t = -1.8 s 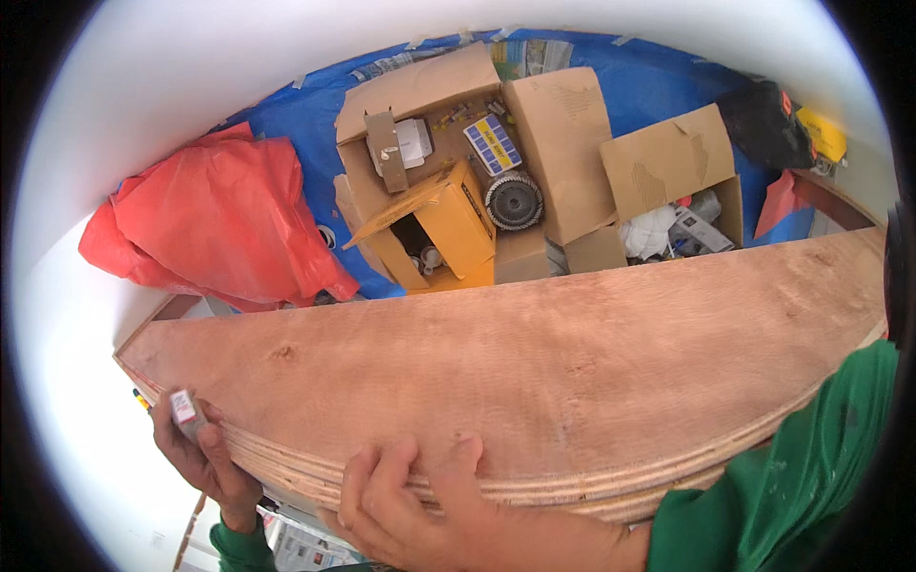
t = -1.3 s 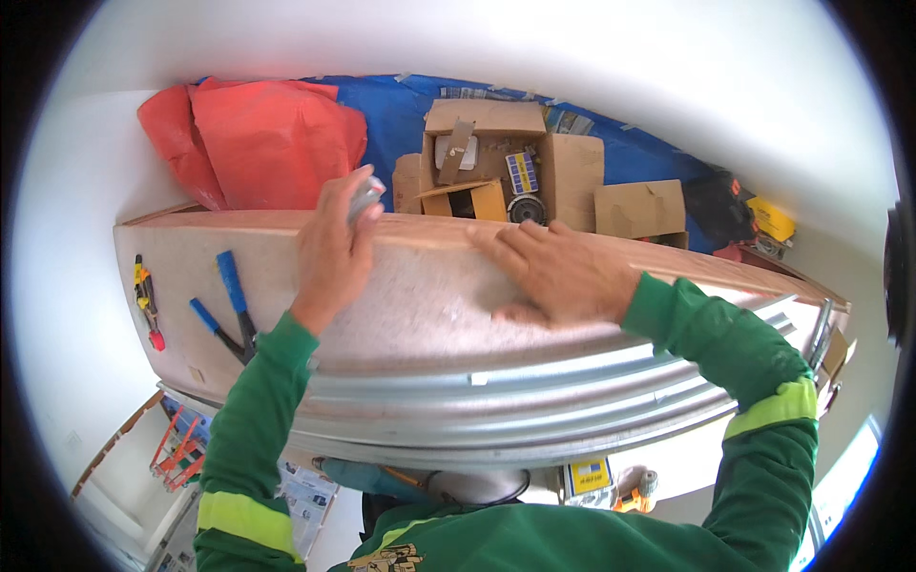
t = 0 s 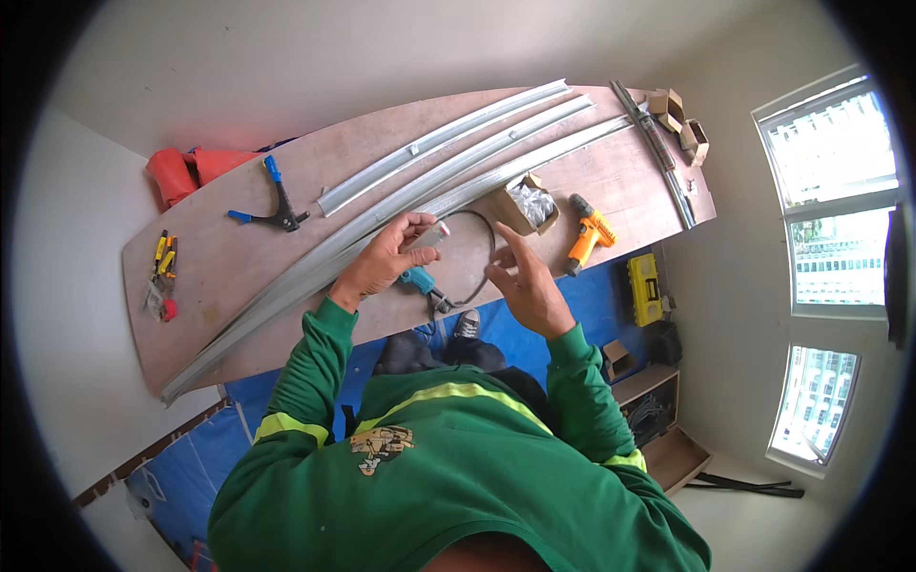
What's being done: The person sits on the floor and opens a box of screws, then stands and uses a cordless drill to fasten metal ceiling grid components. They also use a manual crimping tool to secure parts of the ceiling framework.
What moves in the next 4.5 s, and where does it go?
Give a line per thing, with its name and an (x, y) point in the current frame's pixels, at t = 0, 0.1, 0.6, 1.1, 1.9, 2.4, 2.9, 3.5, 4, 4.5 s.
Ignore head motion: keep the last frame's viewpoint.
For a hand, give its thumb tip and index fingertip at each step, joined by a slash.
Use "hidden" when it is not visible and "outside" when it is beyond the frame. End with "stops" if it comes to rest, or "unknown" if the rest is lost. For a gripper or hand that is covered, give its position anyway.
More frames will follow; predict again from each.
clear plastic drill bit case: (425, 239) (437, 255) (442, 324) (438, 357) (433, 411) (430, 410) (435, 396) (430, 401) (423, 397) (412, 399)
clear plastic case cap: hidden hidden hidden hidden hidden hidden hidden hidden (451, 399) (470, 409)
left hand: (432, 247)/(436, 225) (439, 262)/(447, 242) (452, 322)/(464, 308) (464, 408)/(465, 385) (455, 443)/(450, 422) (438, 441)/(456, 423) (444, 435)/(458, 413) (440, 439)/(455, 415) (437, 429)/(442, 396) (429, 424)/(438, 390)
right hand: (490, 273)/(500, 229) (471, 282)/(476, 229) (456, 336)/(451, 306) (449, 413)/(456, 392) (443, 439)/(454, 420) (439, 436)/(449, 417) (448, 425)/(458, 405) (453, 428)/(461, 411) (448, 422)/(456, 392) (484, 422)/(487, 396)

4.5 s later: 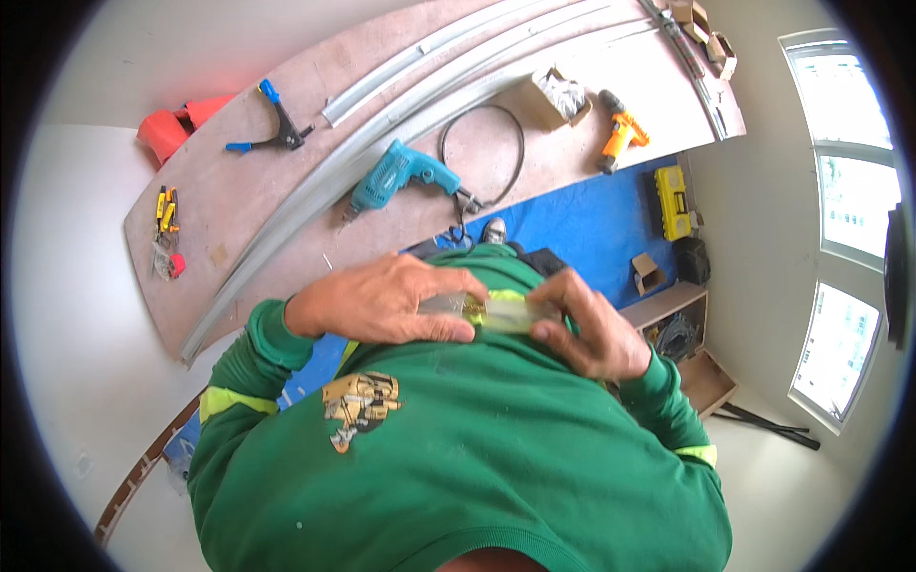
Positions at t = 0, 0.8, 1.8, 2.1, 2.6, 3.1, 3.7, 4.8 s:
clear plastic drill bit case: (449, 306) (431, 261) (423, 267) (432, 252) (449, 238) (478, 232) (502, 237) (504, 232)
clear plastic case cap: (518, 315) (514, 275) (563, 277) (598, 246) (533, 249) (511, 236) (516, 239) (516, 230)
thin drill bit: hidden hidden (479, 261) (524, 225) hidden hidden hidden hidden
left hand: (473, 335)/(479, 293) (460, 281)/(459, 273) (459, 280)/(456, 253) (460, 273)/(463, 234) (470, 257)/(484, 218) (491, 252)/(508, 214) (514, 260)/(511, 221) (521, 254)/(501, 232)
right hand: (536, 330)/(537, 298) (539, 284)/(521, 275) (508, 253)/(507, 252) (557, 219)/(551, 226) (527, 245)/(528, 232) (531, 227)/(536, 222) (537, 231)/(541, 221) (538, 224)/(540, 210)

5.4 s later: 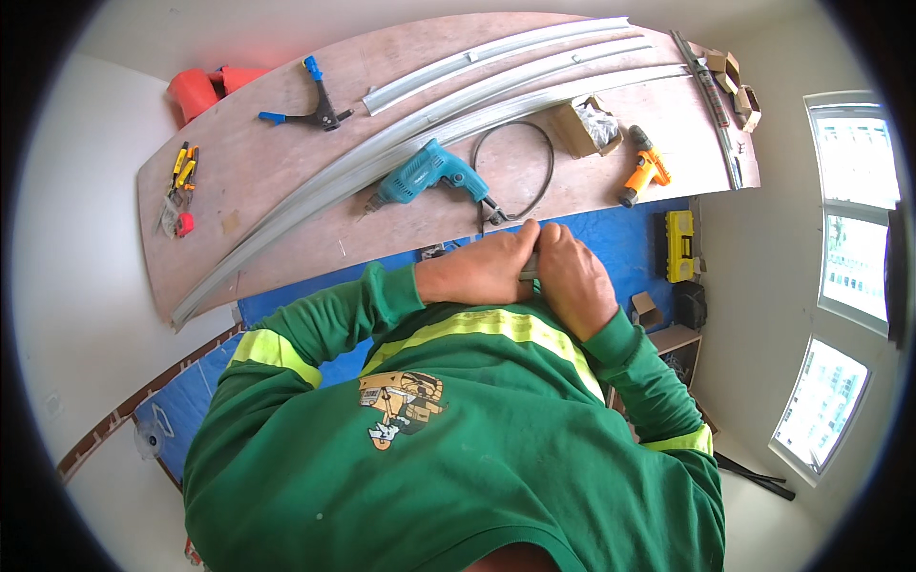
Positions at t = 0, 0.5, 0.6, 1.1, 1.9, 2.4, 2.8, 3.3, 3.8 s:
clear plastic drill bit case: (528, 267) (543, 273) (543, 278) (495, 214) (544, 80) (577, 111) (590, 109) stops
left hand: (531, 289)/(526, 244) (537, 297)/(535, 257) (538, 297)/(536, 254) (509, 224)/(496, 208) (552, 88)/(540, 73) (572, 115)/(579, 97) (627, 176)/(620, 161) (597, 182)/(597, 176) (593, 145)/(586, 156)
right hand: (551, 258)/(552, 249) (545, 273)/(557, 259) (539, 276)/(549, 256) (589, 235)/(601, 238) (690, 271)/(694, 277) (694, 246)/(698, 252) (673, 201)/(669, 203) (628, 171)/(632, 178) (630, 171)/(632, 170)

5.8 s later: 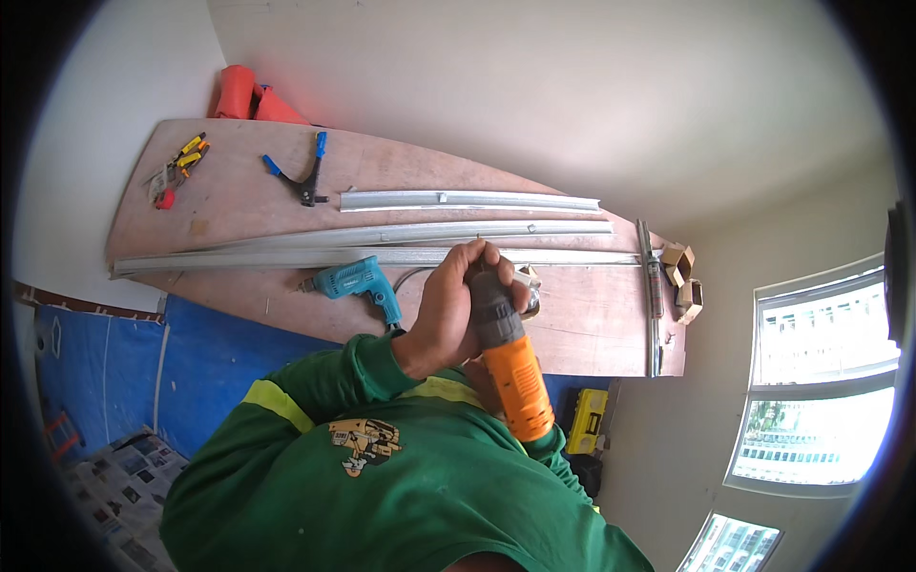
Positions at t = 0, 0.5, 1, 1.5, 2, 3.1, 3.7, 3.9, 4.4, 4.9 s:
thin drill bit: hidden hidden hidden hidden hidden hidden (448, 268) (426, 293) (371, 350) (334, 419)
orange cordless drill: (511, 365) (503, 367) (498, 361) (499, 367) (498, 372) (490, 361) (447, 383) (414, 405) (377, 461) (354, 510)
left hand: (477, 235)/(492, 257) (478, 233)/(488, 265) (477, 231)/(487, 261) (477, 239)/(489, 268) (478, 246)/(489, 274) (467, 233)/(475, 263) (469, 328)/(458, 319) (432, 349)/(422, 340) (384, 425)/(373, 415) (356, 487)/(341, 479)
right hand: (469, 366)/(481, 350) (466, 362)/(478, 346) (461, 359)/(475, 341) (461, 365)/(475, 344) (461, 365)/(474, 347) (477, 333)/(462, 336) (421, 375)/(439, 343) (405, 396)/(423, 368) (371, 447)/(384, 416) (353, 490)/(358, 465)

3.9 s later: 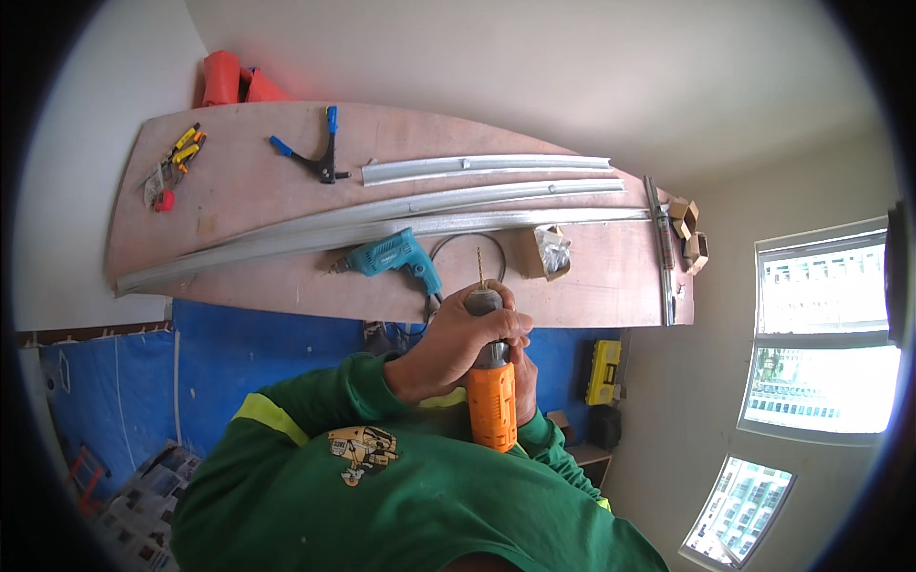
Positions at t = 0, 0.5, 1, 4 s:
thin drill bit: (479, 266) (440, 330) (405, 406) hidden
orange cordless drill: (491, 378) (460, 443) (435, 495) hidden
left hand: (526, 321)/(511, 314) (483, 403)/(468, 395) (450, 470)/(432, 466) unknown
right hand: (471, 370)/(485, 340) (446, 427)/(458, 394) (428, 473)/(430, 447) unknown

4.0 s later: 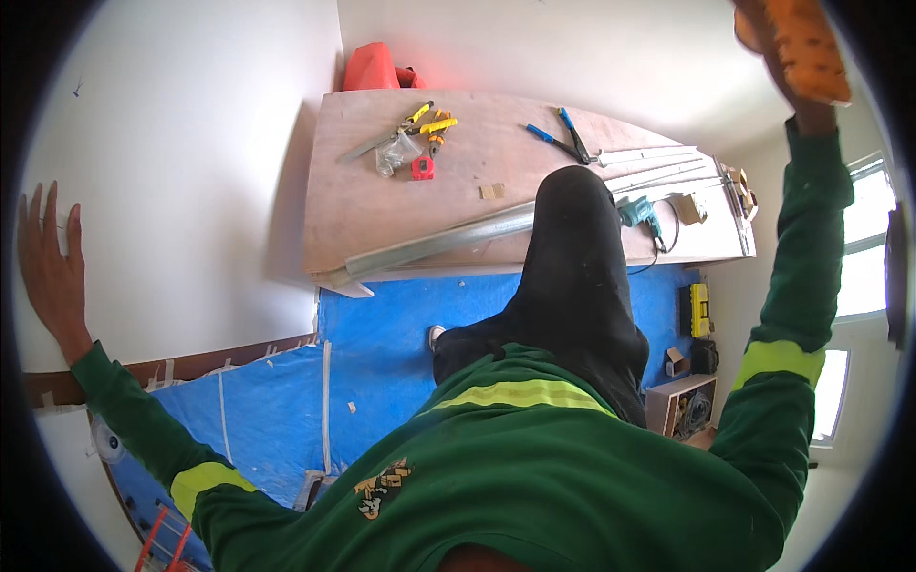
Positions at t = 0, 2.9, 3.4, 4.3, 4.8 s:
orange cordless drill: (799, 43) (528, 129) (531, 128) outside hidden
right hand: (696, 39)/(698, 12) (533, 140)/(538, 126) (539, 136)/(541, 126) outside unknown

